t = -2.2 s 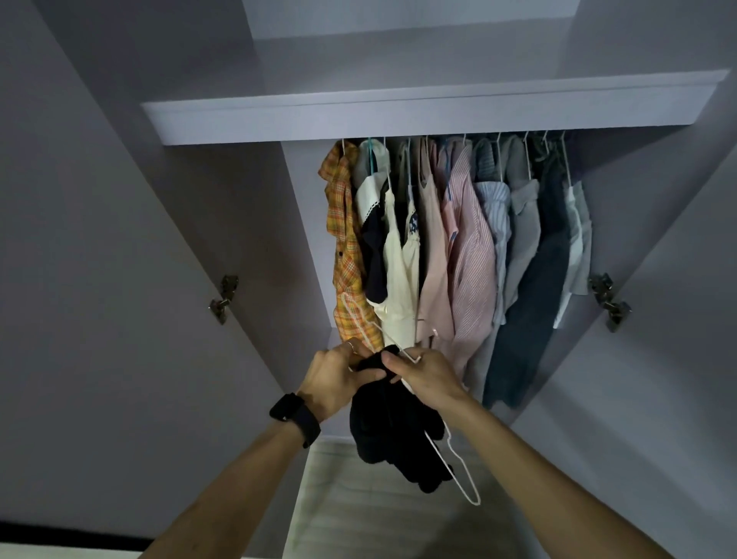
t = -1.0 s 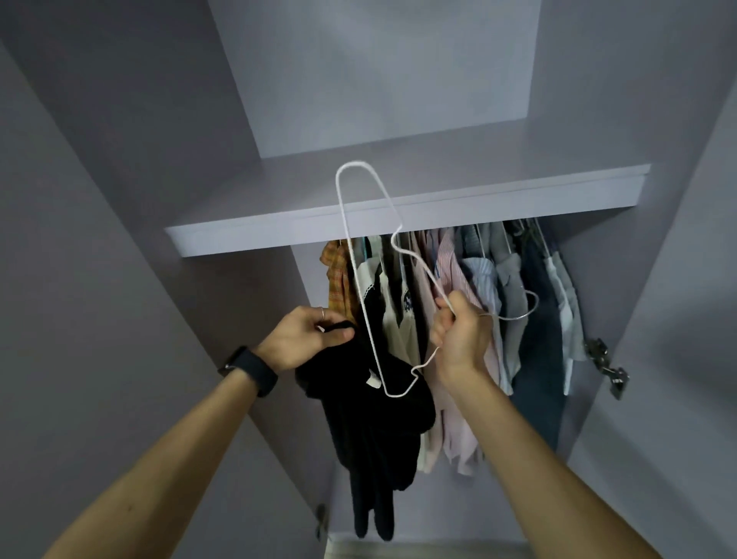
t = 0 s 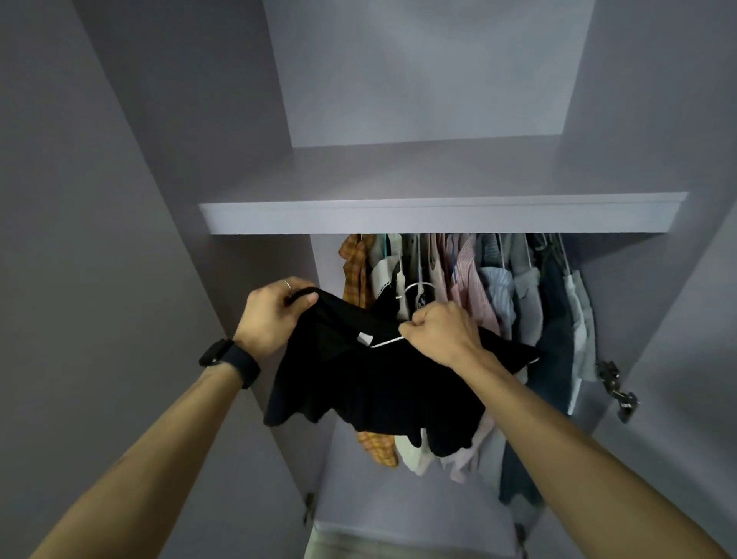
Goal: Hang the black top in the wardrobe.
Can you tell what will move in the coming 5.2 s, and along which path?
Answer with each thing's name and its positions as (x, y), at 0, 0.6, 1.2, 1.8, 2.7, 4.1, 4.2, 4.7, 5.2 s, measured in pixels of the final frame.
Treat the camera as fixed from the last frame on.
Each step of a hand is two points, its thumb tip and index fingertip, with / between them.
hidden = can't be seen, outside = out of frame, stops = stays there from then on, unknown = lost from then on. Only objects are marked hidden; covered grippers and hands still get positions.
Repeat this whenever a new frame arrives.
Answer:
black top: (386, 380) (380, 399) (348, 428) (346, 409) (343, 431) (369, 430) (366, 426) (373, 439) (350, 441)
white wire hanger: (409, 334) (384, 330) (353, 360) (345, 359) (321, 368) (380, 368) (381, 367) (365, 386) (339, 380)
left hand: (312, 295)/(316, 291) (362, 333)/(362, 311) (364, 330)/(357, 346) (355, 336)/(355, 352) (331, 340)/(333, 354) (274, 383)/(278, 394) (265, 390)/(269, 400) (355, 377)/(356, 365) (330, 355)/(329, 357)
right hand: (406, 327)/(418, 340) (369, 291)/(384, 318) (412, 339)/(410, 355) (382, 355)/(381, 358) (434, 379)/(430, 371) (390, 355)/(390, 355) (393, 354)/(393, 355) (377, 371)/(379, 372) (368, 367)/(369, 374)

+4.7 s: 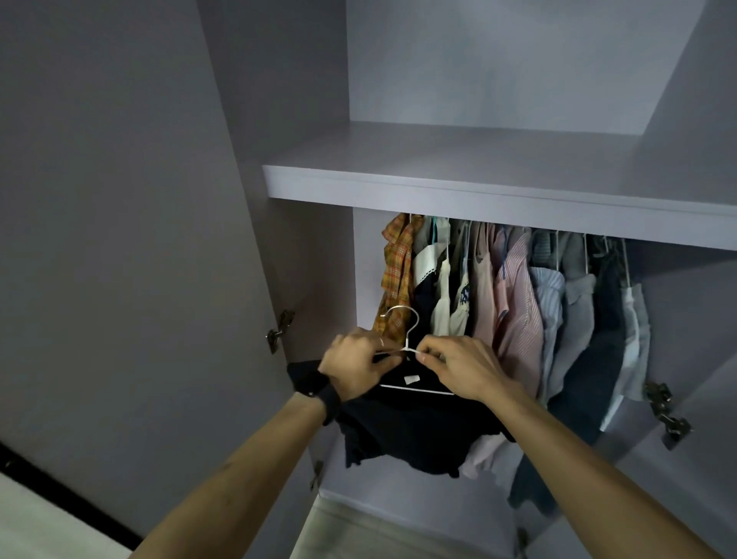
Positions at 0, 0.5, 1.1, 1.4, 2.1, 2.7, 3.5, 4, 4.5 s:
black top: (409, 417) (391, 418) (363, 339) (348, 327) (358, 272) (371, 286) (348, 275) (359, 290) (359, 290)
white wire hanger: (408, 364) (381, 355) (351, 276) (350, 262) (365, 207) (367, 226) (350, 223) hidden hidden
left hand: (395, 355)/(397, 343) (373, 330)/(370, 332) (285, 263)/(285, 225) (278, 263)/(277, 229) (282, 265)/(281, 233) (281, 266)/(279, 232) (294, 281)/(298, 253) (293, 399)/(292, 365) (193, 558)/(178, 524)
right hand: (418, 353)/(419, 354) (408, 347)/(408, 354) (356, 280)/(355, 287) (349, 265)/(346, 267) (364, 216)/(364, 211) (359, 242)/(371, 239) (347, 289)/(353, 271) (356, 400)/(349, 390) (257, 494)/(244, 491)

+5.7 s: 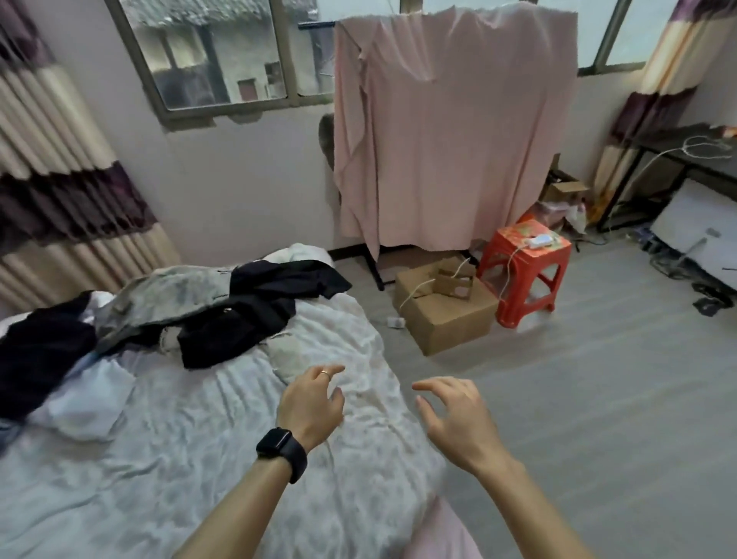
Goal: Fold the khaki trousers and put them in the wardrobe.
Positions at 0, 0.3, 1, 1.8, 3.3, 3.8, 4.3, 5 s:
khaki cargo trousers: (286, 355) (286, 355) (285, 362) (133, 214) (202, 283) (188, 293) (199, 315) (107, 382)
left hand: (338, 386)/(343, 365) (293, 380)/(294, 367) (298, 387)/(286, 392) outside/(14, 51) (160, 146)/(148, 177) (25, 209)/outside (109, 245)/(138, 228) (123, 290)/(109, 247)
right hand: (417, 397)/(410, 386) (360, 371)/(357, 362) (314, 416)/(317, 406) (150, 227)/(157, 221) (190, 216)/(219, 192) (246, 204)/(241, 200) (223, 254)/(227, 240) (116, 225)/(128, 235)

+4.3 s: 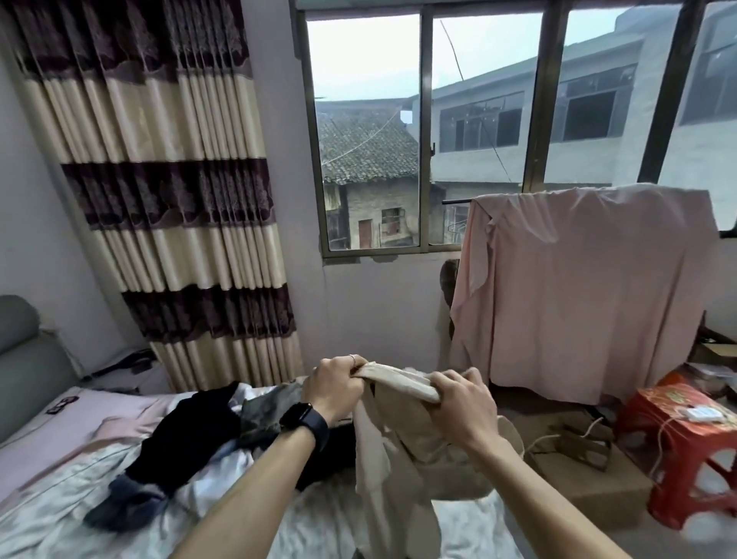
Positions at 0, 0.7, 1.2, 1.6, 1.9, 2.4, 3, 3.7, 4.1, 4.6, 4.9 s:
khaki cargo trousers: (409, 449) (342, 494) (341, 491) (334, 427) (313, 398) (359, 419) outside outside outside outside hidden
left hand: (358, 378)/(372, 366) (362, 416)/(352, 378) (351, 368)/(343, 369) (306, 316)/(306, 323) (257, 253)/(252, 265) (261, 262)/(263, 301) (382, 386)/(392, 387) (297, 483)/(302, 472) (6, 315)/(32, 314) unknown
right hand: (424, 395)/(425, 383) (367, 365)/(369, 372) (365, 384)/(366, 371) (376, 429)/(392, 389) (388, 364)/(393, 361) (376, 224)/(357, 218) (412, 397)/(393, 375) outside (486, 396)/(486, 330) unknown

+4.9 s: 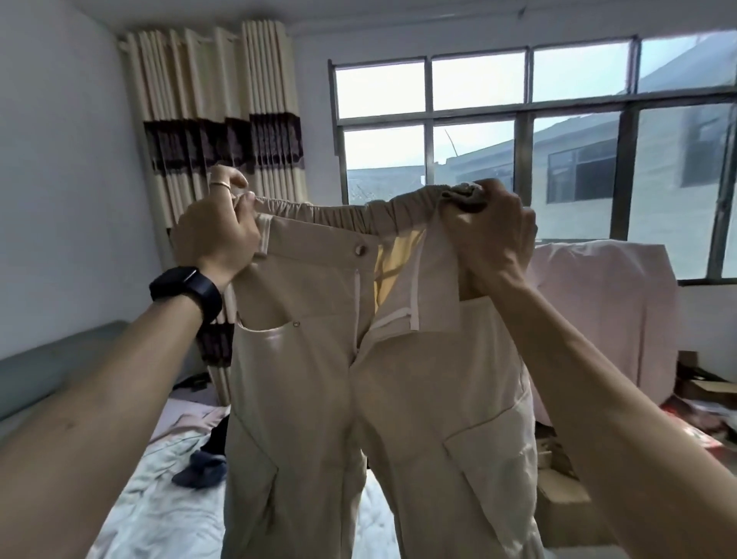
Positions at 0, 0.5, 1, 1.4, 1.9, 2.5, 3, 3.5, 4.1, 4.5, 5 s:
khaki cargo trousers: (374, 392) (381, 448) (363, 518) (363, 523) outside outside outside outside outside outside outside
left hand: (245, 191)/(238, 184) (274, 283)/(272, 279) (306, 389)/(304, 391) (318, 420)/(316, 421) outside outside outside outside outside outside outside
right hand: (453, 191)/(463, 193) (433, 276)/(448, 276) (401, 397)/(399, 392) (389, 434)/(390, 411) outside outside outside outside outside outside outside

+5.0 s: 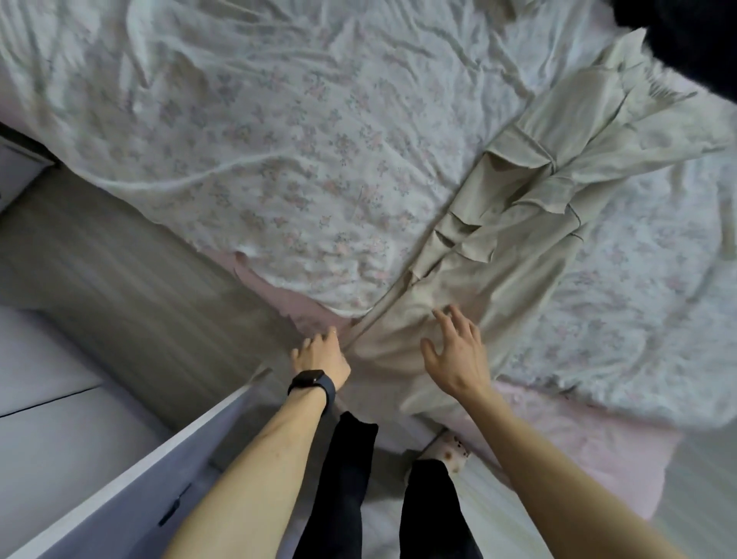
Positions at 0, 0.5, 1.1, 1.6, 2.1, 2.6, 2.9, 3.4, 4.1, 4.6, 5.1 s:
khaki cargo trousers: (524, 236) (524, 236) (610, 165) (552, 164) (538, 168) (539, 190) (536, 198) (532, 192) (518, 201) (536, 200) (532, 208)
left hand: (339, 351)/(332, 332) (536, 194)/(531, 170) (684, 96)/(656, 110) (624, 57)/(612, 52) (600, 37)/(584, 29) (615, 130)/(627, 109) (608, 134)/(624, 114) (599, 133)/(617, 112) (616, 161)/(597, 163) (668, 160)/(628, 166) (635, 159)/(630, 163)
right hand: (423, 338)/(435, 308) (610, 214)/(625, 205) outside (675, 88)/(649, 118) (696, 88)/(693, 106) (629, 161)/(637, 180) (656, 187)/(645, 205) (640, 158)/(627, 179) (597, 208)/(599, 202) (633, 193)/(618, 194) (637, 176)/(630, 187)

